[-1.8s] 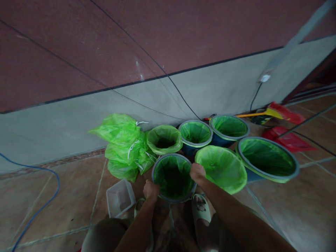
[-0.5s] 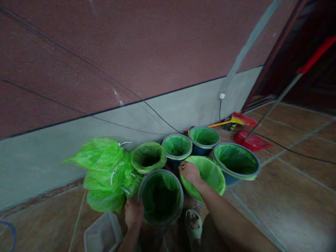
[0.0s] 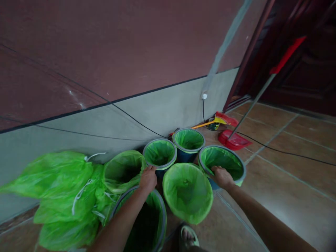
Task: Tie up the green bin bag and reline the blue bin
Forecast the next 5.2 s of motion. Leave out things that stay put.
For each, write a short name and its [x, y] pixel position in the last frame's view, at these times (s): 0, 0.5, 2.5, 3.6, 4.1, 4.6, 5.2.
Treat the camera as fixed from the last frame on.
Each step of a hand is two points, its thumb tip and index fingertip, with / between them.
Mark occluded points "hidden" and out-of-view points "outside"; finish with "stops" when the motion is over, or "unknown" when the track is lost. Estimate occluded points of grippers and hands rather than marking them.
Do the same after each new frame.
left hand: [154, 176]/[157, 171] [158, 169]/[162, 169] unknown
right hand: [212, 176]/[212, 174] [209, 175]/[209, 176] [176, 147]/[178, 147] [182, 148]/[182, 149] [204, 140]/[205, 140] [205, 141]/[205, 140] unknown

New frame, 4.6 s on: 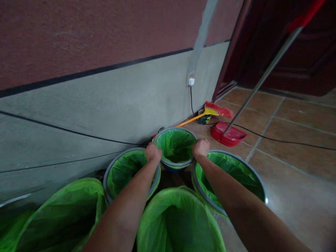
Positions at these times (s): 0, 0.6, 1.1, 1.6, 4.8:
left hand: [157, 150]/[154, 147] [158, 151]/[154, 147] [167, 153]/[163, 150] [194, 175]/[193, 171] outside

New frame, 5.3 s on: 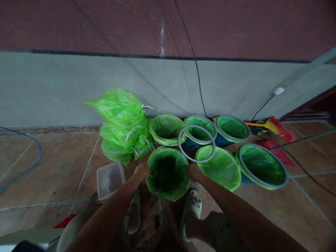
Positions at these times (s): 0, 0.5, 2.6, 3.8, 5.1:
bin lined with green bag: [166, 175] [164, 178] [159, 176] [161, 181] [162, 183]

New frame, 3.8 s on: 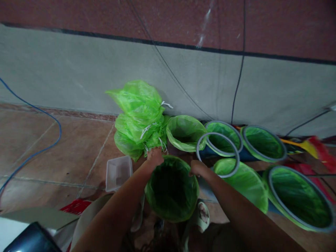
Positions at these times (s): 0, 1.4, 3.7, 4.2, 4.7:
left hand: [160, 158]/[161, 150] [168, 158]/[167, 157] [167, 158]/[167, 158] [168, 159]/[165, 156] [158, 161]/[155, 164]
right hand: [191, 176]/[192, 171] [176, 157]/[174, 156] [184, 160]/[183, 160] [187, 161]/[186, 160] [176, 156]/[173, 155]

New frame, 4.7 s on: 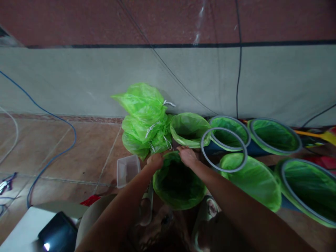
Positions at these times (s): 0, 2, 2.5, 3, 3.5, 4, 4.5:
left hand: [163, 158]/[161, 161] [157, 152]/[154, 153] unknown
right hand: [181, 153]/[178, 152] [205, 153]/[211, 153] [207, 157]/[207, 155] [163, 156]/[159, 156] [167, 159]/[164, 159] [169, 158]/[164, 155] [163, 162]/[161, 164]

